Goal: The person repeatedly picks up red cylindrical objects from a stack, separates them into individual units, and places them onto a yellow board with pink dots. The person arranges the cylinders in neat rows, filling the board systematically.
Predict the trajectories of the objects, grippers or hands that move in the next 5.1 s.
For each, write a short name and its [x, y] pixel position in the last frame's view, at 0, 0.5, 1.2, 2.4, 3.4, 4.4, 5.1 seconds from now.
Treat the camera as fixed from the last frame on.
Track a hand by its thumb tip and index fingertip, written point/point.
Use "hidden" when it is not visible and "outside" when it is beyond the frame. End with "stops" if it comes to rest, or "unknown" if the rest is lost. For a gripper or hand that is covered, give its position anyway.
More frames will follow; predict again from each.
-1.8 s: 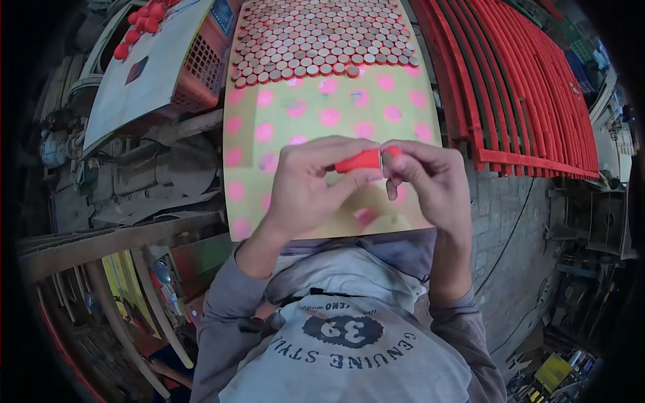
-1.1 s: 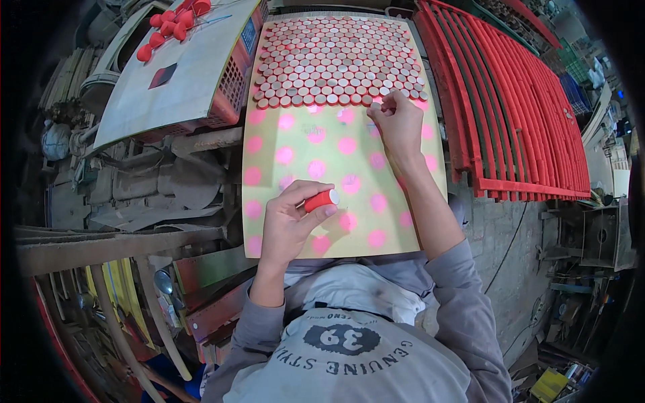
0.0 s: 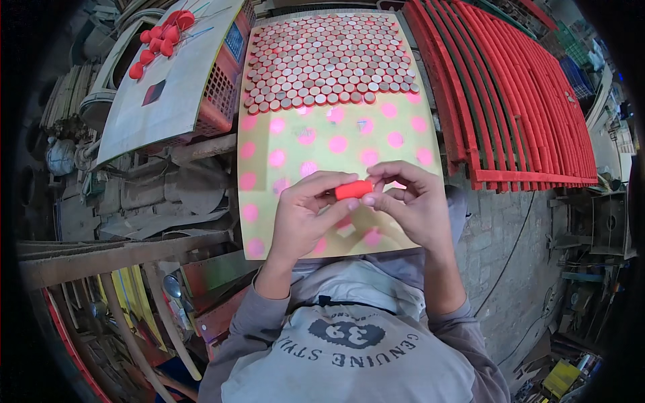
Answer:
stack of red cylinders: [354, 189] [363, 188] [334, 198] [370, 187] [378, 198] hidden hidden
left hand: [353, 202]/[353, 173] [363, 201]/[365, 174] [338, 210]/[339, 185] [368, 199]/[369, 173] [368, 209]/[375, 185] [369, 186]/[361, 197] [353, 170]/[355, 197]
right hand: [365, 196]/[367, 174] [376, 191]/[373, 176] [390, 113]/[395, 101] [382, 196]/[379, 177] [380, 207]/[378, 195] [373, 181]/[367, 202] [354, 182]/[365, 193]

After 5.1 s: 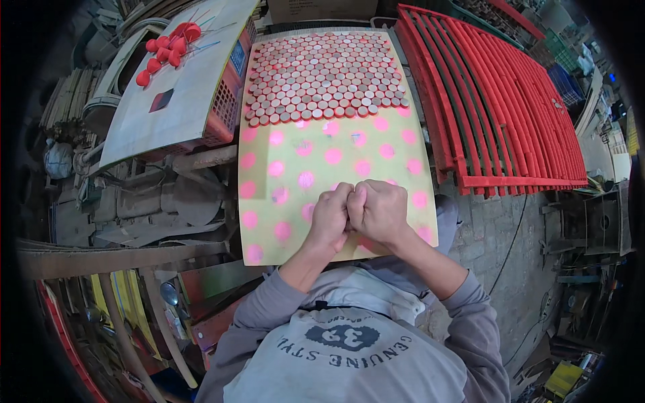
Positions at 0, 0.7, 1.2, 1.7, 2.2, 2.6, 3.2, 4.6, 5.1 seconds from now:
stack of red cylinders: hidden [332, 205] [325, 240] [313, 242] [345, 205] hidden hidden hidden hidden
red wooden disc: hidden [348, 182] [383, 113] [384, 113] [384, 113] [384, 113] [384, 113] hidden hidden
red wooden disc: hidden [369, 189] [395, 113] [398, 117] [393, 113] [393, 113] [393, 113] hidden hidden
left hand: [346, 180]/[349, 205] [325, 190]/[338, 211] [326, 227]/[329, 246] [313, 230]/[315, 251] [338, 207]/[342, 186] [372, 154]/[370, 138] [384, 147]/[389, 133] [355, 136]/[357, 132] [348, 126]/[353, 121]
right hand: [348, 191]/[358, 201] [355, 182]/[353, 170] [391, 118]/[395, 108] [398, 121]/[404, 112] [369, 191]/[363, 171] [398, 137]/[397, 125] [404, 125]/[409, 123] [375, 125]/[371, 119] [384, 122]/[384, 118]

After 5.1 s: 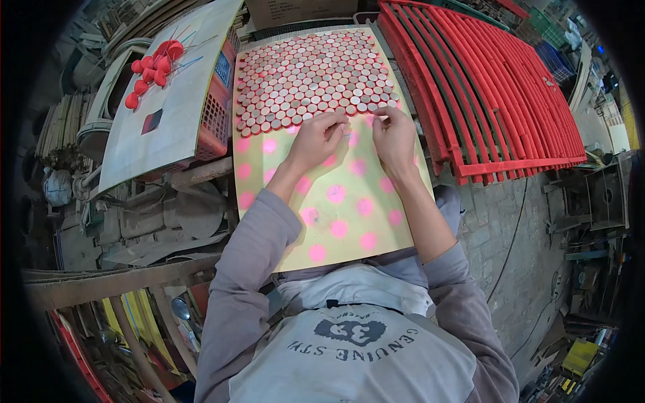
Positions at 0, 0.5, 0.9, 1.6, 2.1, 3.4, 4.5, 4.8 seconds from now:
left hand: [341, 126]/[345, 120] [342, 127]/[345, 122] [346, 130]/[351, 120] [364, 132]/[369, 123] [361, 131]/[366, 124] [365, 135]/[371, 122] [351, 135]/[355, 115] [317, 125]/[294, 88]
right hand: [377, 119]/[377, 115] [381, 116]/[382, 112] [389, 114]/[389, 110] [398, 111]/[397, 105] [395, 99]/[398, 88] [389, 83]/[393, 68] [395, 99]/[393, 83] [395, 128]/[399, 114]

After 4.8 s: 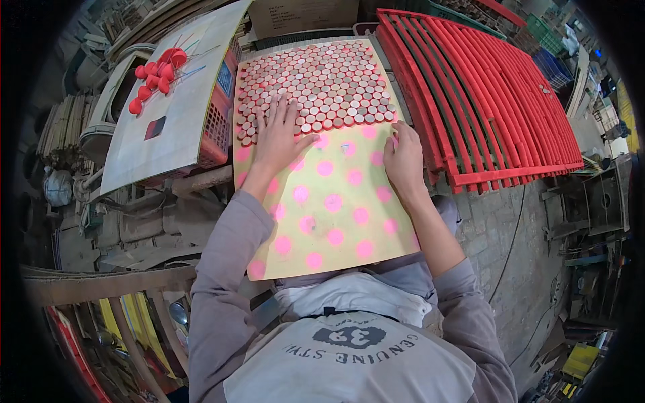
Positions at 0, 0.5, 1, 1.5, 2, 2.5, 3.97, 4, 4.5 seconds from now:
stack of red cylinders: hidden hidden hidden hidden hidden hidden [345, 224] [343, 225] [329, 215]
left hand: [316, 135]/[294, 98] [316, 134]/[295, 101] [313, 131]/[294, 101] [309, 132]/[291, 95] [342, 287]/[358, 246] [356, 308]/[368, 287] [315, 241]/[309, 218] [312, 242]/[307, 219] [304, 237]/[299, 217]
right hand: [392, 139]/[396, 124] [393, 138]/[392, 124] [378, 254]/[373, 242] [461, 207]/[463, 191] [472, 94]/[484, 97] [474, 90]/[482, 96] [318, 232]/[318, 214] [316, 235]/[317, 218] [303, 229]/[308, 221]

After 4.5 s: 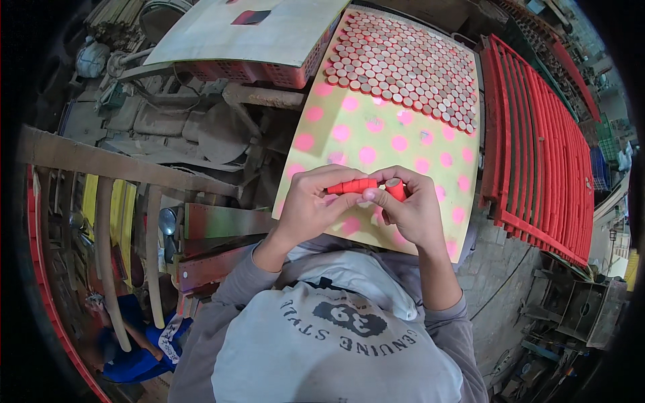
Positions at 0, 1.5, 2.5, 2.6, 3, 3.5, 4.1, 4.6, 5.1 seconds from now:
stack of red cylinders: [352, 186] [300, 164] [321, 172] [317, 171] [339, 172] [372, 182] [350, 171] [335, 123] [336, 123]
stack of red cylinders: [395, 188] [354, 98] [381, 97] [385, 96] [408, 140] [408, 181] [395, 172] [400, 120] [388, 194]
red wooden disc: hidden hidden hidden hidden hidden hidden [364, 170] [380, 123] [379, 123]
red wooden disc: hidden hidden hidden hidden hidden hidden [373, 167] [382, 156] [390, 146]
left hand: [359, 198]/[363, 177] [303, 165]/[306, 155] [314, 179]/[317, 164] [310, 179]/[314, 163] [337, 181]/[338, 163] [366, 190]/[370, 174] [349, 176]/[354, 166] [337, 129]/[329, 106] [381, 207]/[382, 183]
right hand: [366, 190]/[369, 185] [345, 115]/[355, 104] [369, 106]/[381, 100] [373, 105]/[383, 101] [374, 158]/[382, 137] [374, 201]/[381, 176] [369, 186]/[369, 165] [387, 131]/[396, 116] [392, 197]/[397, 175]

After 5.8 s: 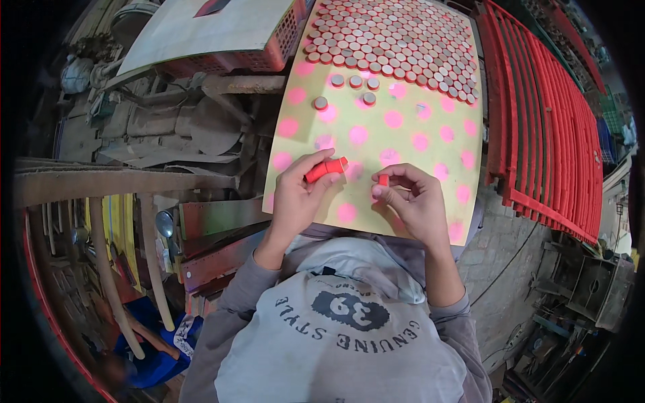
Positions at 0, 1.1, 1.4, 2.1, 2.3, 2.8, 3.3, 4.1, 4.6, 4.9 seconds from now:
stack of red cylinders: [326, 169] [347, 192] [341, 172] [322, 169] [350, 182] [381, 198] [384, 206] [395, 157] [348, 87] [328, 67]
red wooden disc: [383, 180] [340, 132] stops
red wooden disc: hidden hidden [356, 172] [365, 144] stops
red wooden disc: hidden hidden [374, 170] [398, 142] stops
red wooden disc: hidden hidden [384, 171] [409, 132] [408, 134] [408, 134] [408, 134] [408, 134] hidden hidden
left hand: [338, 175]/[336, 153] [352, 200]/[356, 178] [354, 184]/[358, 165] [340, 175]/[335, 153] [362, 187]/[351, 170] [375, 203]/[384, 190] [379, 206]/[386, 204] [306, 83]/[301, 73] [302, 75]/[295, 66] [302, 73]/[291, 67]
right hand: [373, 191]/[378, 181] [362, 205]/[360, 181] [380, 179]/[379, 157] [409, 150]/[417, 125] [391, 184]/[395, 147] [390, 212]/[390, 187] [388, 217]/[389, 194] [392, 164]/[394, 148] [348, 95]/[350, 84] [332, 73]/[332, 60]

